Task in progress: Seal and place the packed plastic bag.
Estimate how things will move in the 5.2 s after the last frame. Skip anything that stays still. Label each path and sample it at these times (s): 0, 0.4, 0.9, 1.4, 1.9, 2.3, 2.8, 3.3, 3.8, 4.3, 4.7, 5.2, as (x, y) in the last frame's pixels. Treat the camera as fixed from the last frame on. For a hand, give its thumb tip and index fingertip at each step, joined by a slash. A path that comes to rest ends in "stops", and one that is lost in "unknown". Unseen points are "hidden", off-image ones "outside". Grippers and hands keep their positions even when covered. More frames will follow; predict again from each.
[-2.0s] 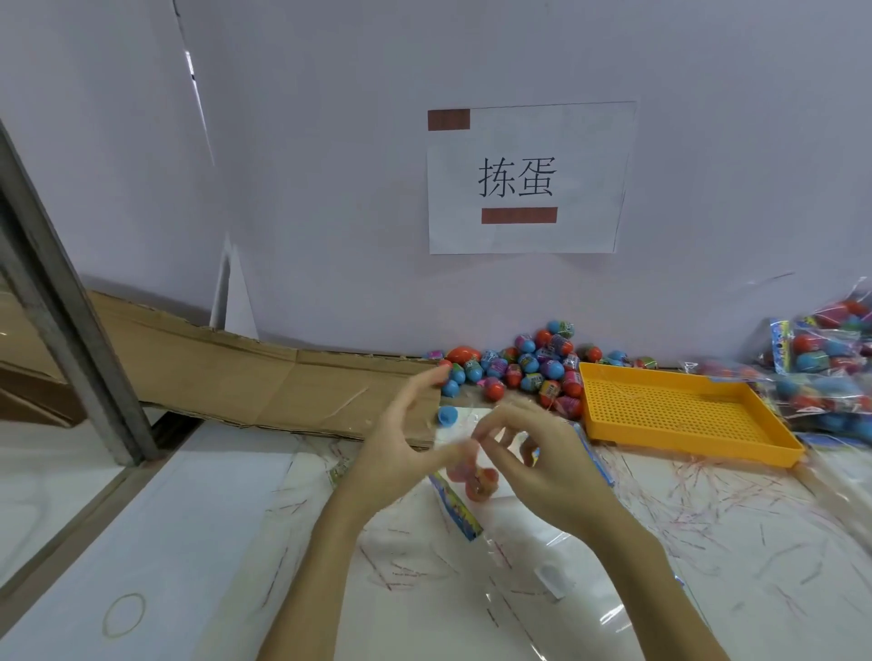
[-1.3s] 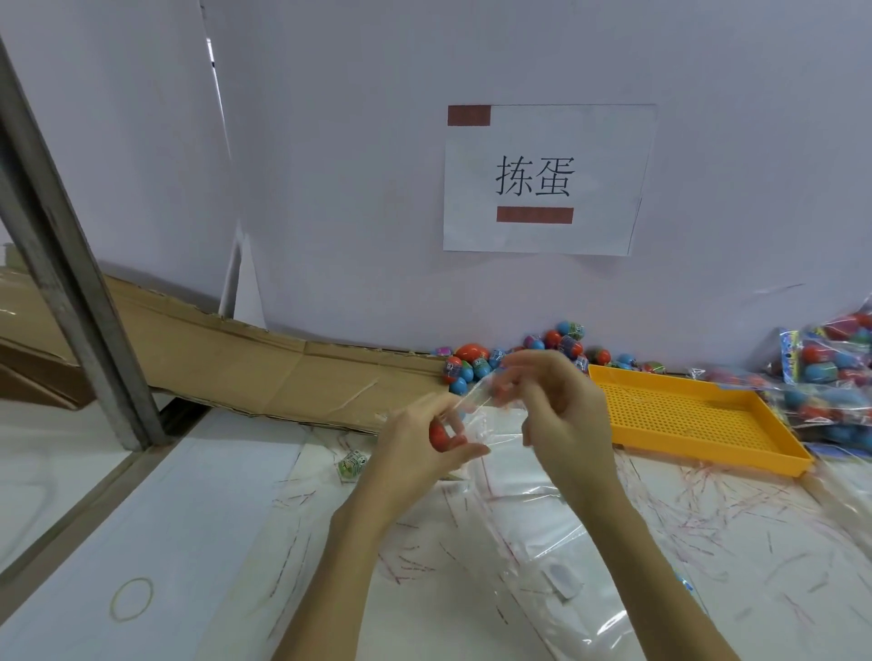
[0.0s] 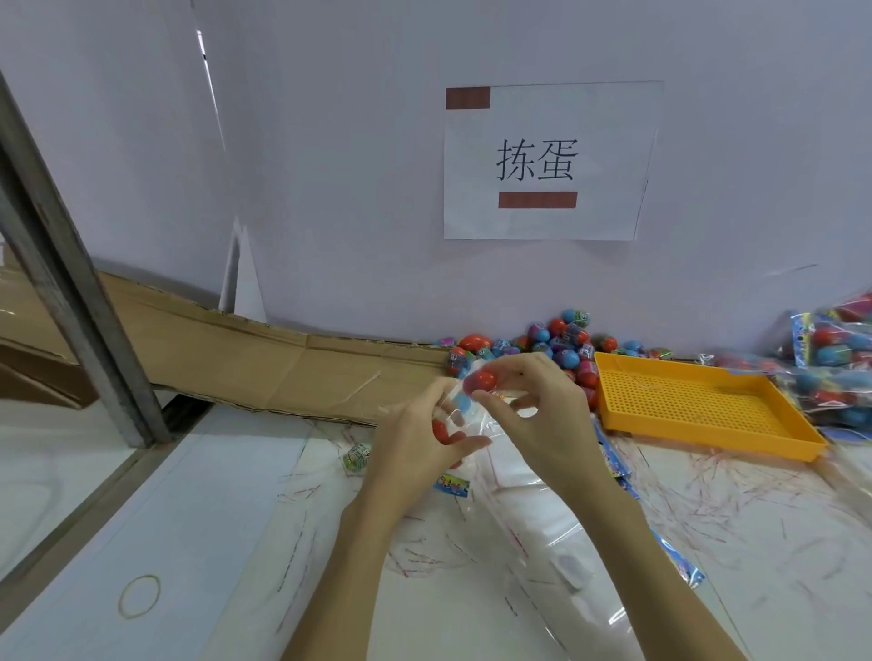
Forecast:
clear plastic bag of red eggs: (447, 436) (451, 444) (417, 423) (409, 425) (448, 422) (466, 427) (464, 428) (464, 424) (470, 424) (473, 440) (451, 413) (442, 432)
red and purple toy egg: (480, 382) (458, 418) (398, 399) (379, 401) (440, 404) (465, 416) (458, 415) (460, 413) (452, 419) hidden hidden hidden
red toy egg with blue print: hidden hidden (452, 358) (466, 356) (536, 351) (500, 386) (491, 396) (492, 401) (477, 405) (465, 414) (462, 401) (440, 409)
left hand: (495, 432)/(462, 385) (493, 421)/(474, 397) (433, 380)/(410, 399) (394, 357)/(396, 387) (478, 408)/(455, 372) (499, 433)/(479, 380) (494, 427)/(484, 377) (494, 425)/(487, 377) (501, 417)/(485, 374) (499, 410)/(495, 376) (455, 387)/(448, 379) (429, 381)/(426, 378)
right hand: (477, 392)/(481, 373) (478, 403)/(468, 396) (479, 377)/(456, 366) (484, 390)/(461, 364) (539, 361)/(541, 341) (501, 402)/(499, 369) (495, 408)/(493, 375) (500, 412)/(496, 381) (499, 417)/(492, 397) (506, 405)/(497, 391) (497, 403)/(494, 391) (481, 426)/(475, 439)

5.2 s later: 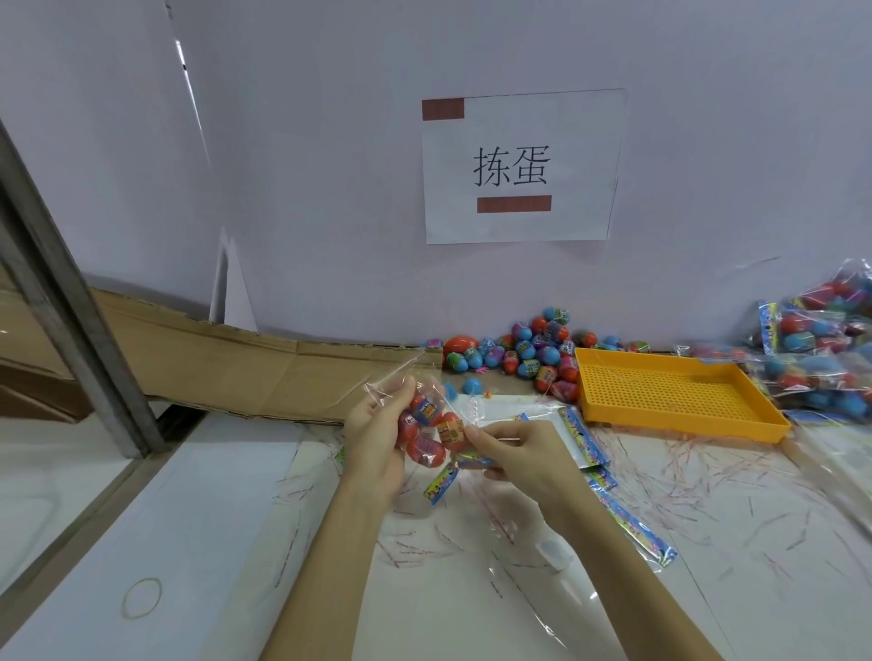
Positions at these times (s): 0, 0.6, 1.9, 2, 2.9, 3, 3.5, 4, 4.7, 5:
clear plastic bag of red eggs: (428, 429) (479, 451) (497, 475) (496, 474) (495, 481) (494, 484) (491, 485) (495, 479) (429, 445) (434, 449)
red toy egg with blue print: (426, 408) (483, 430) hidden hidden hidden hidden hidden hidden hidden hidden
left hand: (415, 381)/(412, 378) (441, 389)/(459, 393) (468, 415)/(479, 406) (471, 415)/(479, 408) (470, 419)/(476, 410) (473, 421)/(478, 413) (470, 417)/(476, 415) (453, 414)/(450, 417) (389, 375)/(397, 376) (398, 376)/(406, 378)
right hand: (465, 422)/(459, 434) (499, 396)/(495, 397) (487, 415)/(481, 400) (487, 416)/(481, 402) (486, 421)/(481, 406) (485, 419)/(482, 413) (480, 419)/(474, 415) (515, 410)/(514, 411) (553, 418)/(553, 419) (559, 400)/(568, 424)

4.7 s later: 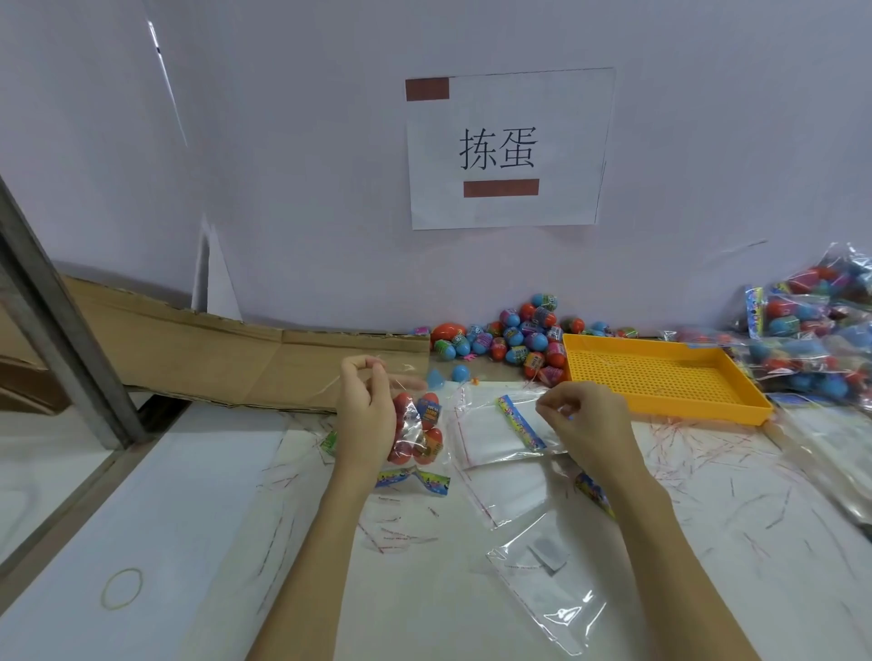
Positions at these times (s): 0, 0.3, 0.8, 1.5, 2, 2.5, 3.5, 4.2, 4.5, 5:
clear plastic bag of red eggs: (414, 432) (419, 436) (431, 432) (474, 435) (475, 437) (474, 440) (486, 438) (464, 419) (467, 411) (464, 417)
left hand: (373, 362)/(381, 363) (382, 363)/(391, 365) (390, 363)/(398, 365) (440, 387)/(448, 388) (435, 389)/(436, 376) (431, 395)/(433, 379) (435, 404)/(440, 378) (436, 377)/(444, 389) (431, 370)/(438, 378) (434, 373)/(437, 389)
right hand: (539, 403)/(539, 404) (545, 385)/(553, 409) (499, 386)/(488, 370) (493, 385)/(492, 385) (505, 384)/(503, 379) (508, 395)/(503, 384) (495, 393)/(497, 378) (495, 379)/(488, 389) (502, 367)/(497, 376) (505, 362)/(497, 363)

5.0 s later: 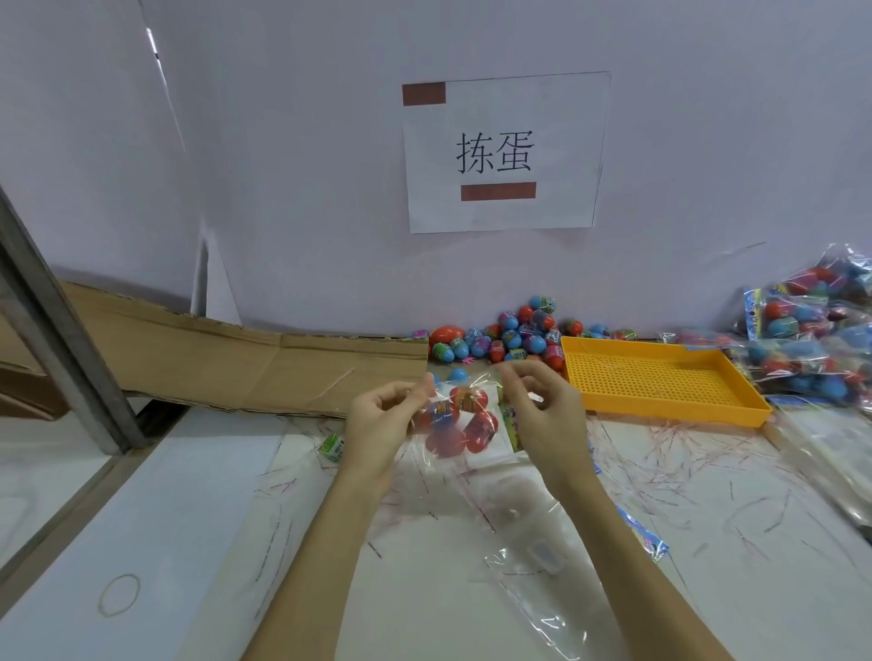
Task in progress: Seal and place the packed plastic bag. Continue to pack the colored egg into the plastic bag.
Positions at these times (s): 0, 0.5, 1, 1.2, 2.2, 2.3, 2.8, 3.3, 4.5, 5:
clear plastic bag of red eggs: (461, 421) (459, 363) (461, 428) (455, 427) (440, 429) (442, 426) (468, 418) (863, 327) stops
clear plastic bag with blue header: hidden hidden hidden hidden (514, 408) (514, 408) (504, 417) (495, 427) (447, 433) (427, 452)
left hand: (432, 377)/(435, 392) (434, 373)/(439, 383) (444, 375)/(445, 391) (424, 367)/(430, 383) (394, 360)/(398, 405) (395, 363)/(394, 406) (385, 362)/(406, 388) (477, 447)/(481, 432) (441, 390)/(423, 367) (465, 410)/(451, 373)
right hand: (502, 365)/(494, 366) (485, 389)/(485, 379) (492, 381)/(484, 410) (488, 388)/(484, 402) (452, 424)/(454, 410) (457, 426)/(457, 419) (491, 395)/(477, 411) (602, 346)/(573, 335) (482, 388)/(483, 371) (467, 403)/(462, 405)

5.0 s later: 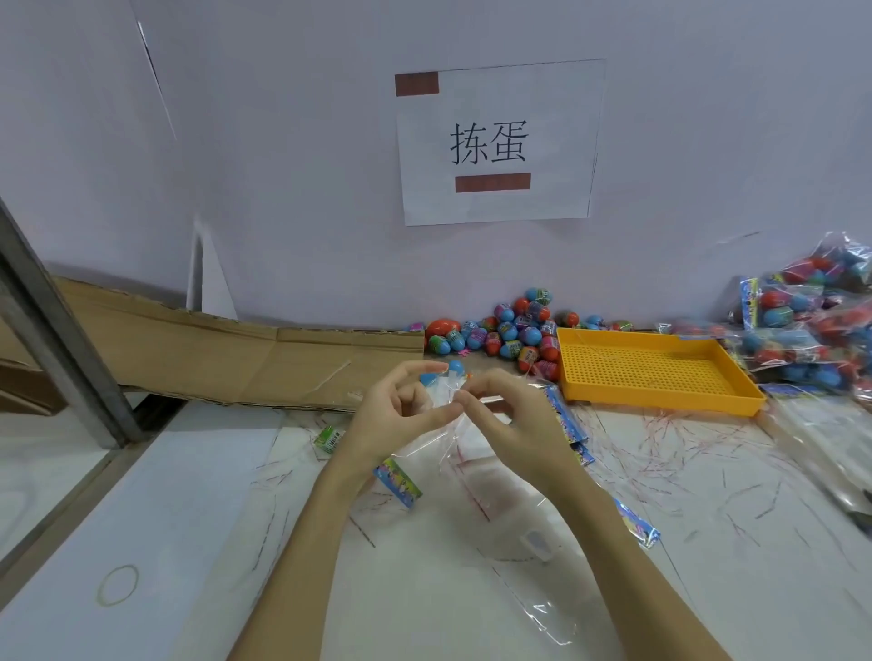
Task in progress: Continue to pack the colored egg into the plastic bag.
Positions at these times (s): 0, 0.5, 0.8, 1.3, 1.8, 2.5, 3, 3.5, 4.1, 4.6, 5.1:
clear plastic bag with blue header: (420, 443) (466, 404) (453, 397) (441, 396) (442, 389) (446, 385) (436, 404) (430, 406) (412, 405) (423, 420) (439, 447)
red and pink toy egg: hidden hidden hidden hidden hidden hidden hidden hidden (544, 331) (539, 341) (466, 375)
left hand: (458, 401)/(445, 364) (470, 414)/(458, 373) (440, 401)/(443, 383) (444, 401)/(443, 383) (441, 390)/(436, 380) (437, 383)/(428, 378) (456, 419)/(457, 345) (439, 411)/(444, 386) (429, 395)/(418, 382) (442, 407)/(430, 391) (467, 427)/(463, 380)
right hand: (461, 394)/(456, 396) (509, 365)/(511, 364) (479, 374)/(477, 380) (480, 376)/(467, 382) (476, 384)/(457, 385) (471, 391)/(451, 387) (460, 391)/(441, 379) (452, 404)/(438, 395) (543, 363)/(532, 332) (530, 325)/(521, 334) (478, 378)/(473, 357)

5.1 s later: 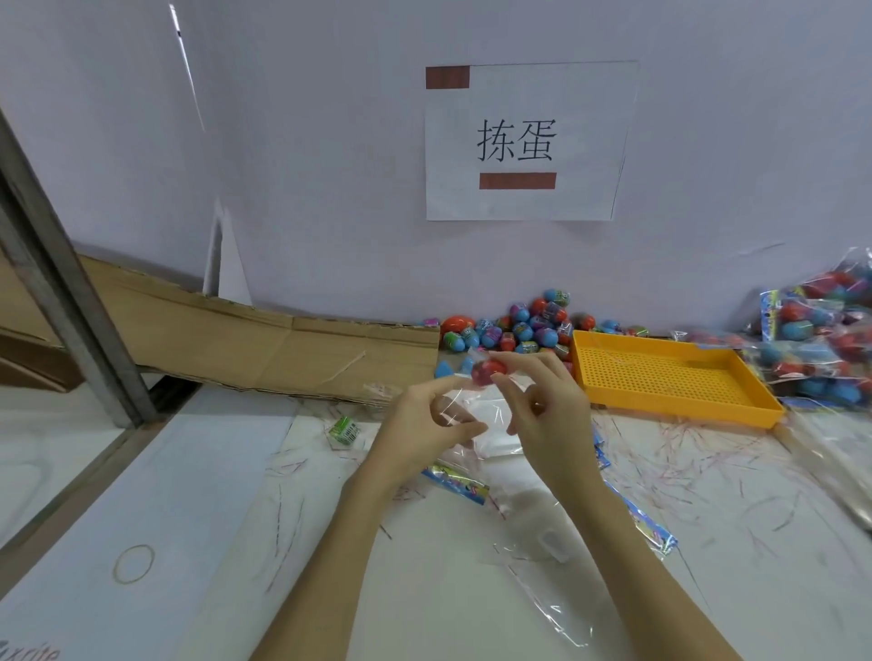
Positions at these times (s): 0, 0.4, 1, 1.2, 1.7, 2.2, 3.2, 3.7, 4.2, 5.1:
clear plastic bag with blue header: (461, 443) (457, 442) (454, 442) (454, 443) (452, 445) (449, 462) (457, 451) (455, 422) (444, 407) (450, 416)
red and pink toy egg: (488, 372) (482, 381) (482, 383) (479, 388) (462, 396) (455, 418) (451, 423) (440, 414) (422, 403) (430, 408)
left hand: (486, 424)/(484, 377) (487, 418)/(485, 376) (484, 406)/(483, 370) (488, 403)/(487, 371) (480, 411)/(481, 383) (475, 424)/(488, 397) (473, 423)/(482, 394) (492, 419)/(464, 380) (470, 396)/(441, 379) (482, 407)/(455, 383)
right hand: (501, 376)/(496, 354) (496, 383)/(486, 360) (491, 385)/(485, 367) (491, 383)/(481, 371) (479, 396)/(475, 379) (456, 418)/(446, 424) (470, 412)/(454, 418) (489, 376)/(479, 372) (537, 336)/(532, 319) (521, 318)/(526, 287)

